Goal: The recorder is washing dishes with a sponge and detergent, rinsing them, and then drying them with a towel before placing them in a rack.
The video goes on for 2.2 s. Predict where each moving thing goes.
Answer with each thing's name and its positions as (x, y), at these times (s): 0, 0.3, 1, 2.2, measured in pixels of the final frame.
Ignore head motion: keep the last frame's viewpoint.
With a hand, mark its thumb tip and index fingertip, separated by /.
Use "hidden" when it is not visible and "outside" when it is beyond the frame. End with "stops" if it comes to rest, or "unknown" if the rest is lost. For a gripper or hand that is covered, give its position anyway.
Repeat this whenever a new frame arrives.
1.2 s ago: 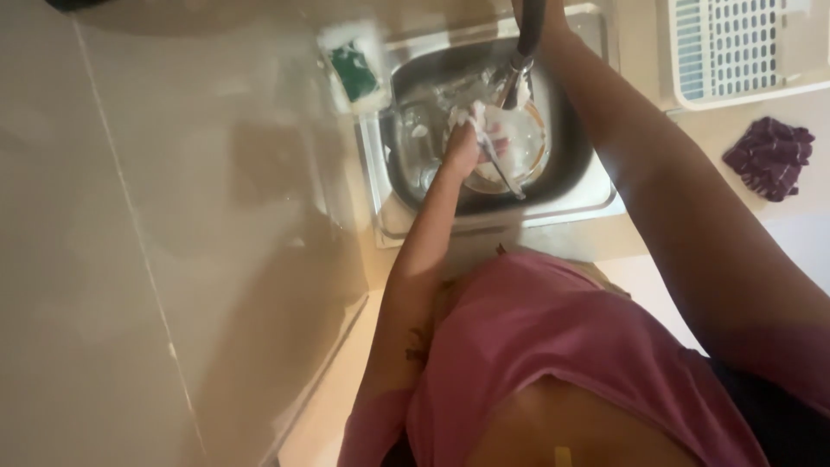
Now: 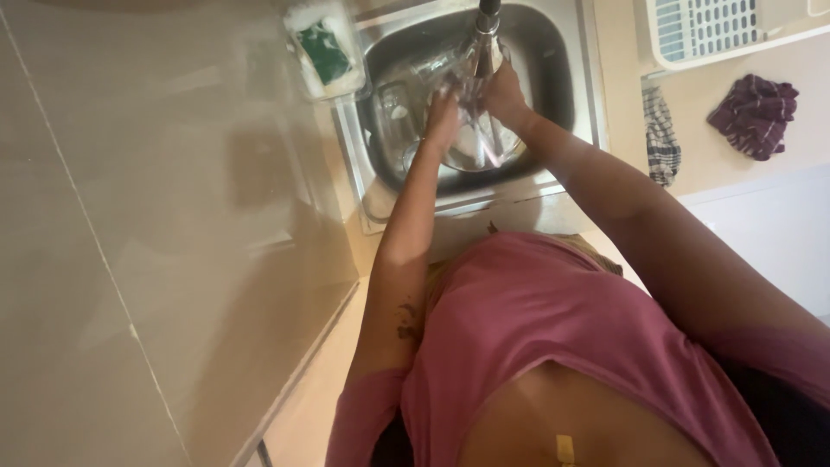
bunch of metal cutlery: (476, 123) (475, 125) (474, 117) (467, 98)
left hand: (463, 90)/(454, 88) (457, 80)/(462, 94) (469, 81)/(469, 81) (460, 84)/(468, 106)
right hand: (468, 85)/(481, 56) (468, 82)/(472, 72) (465, 78)/(456, 82) (462, 56)/(456, 42)

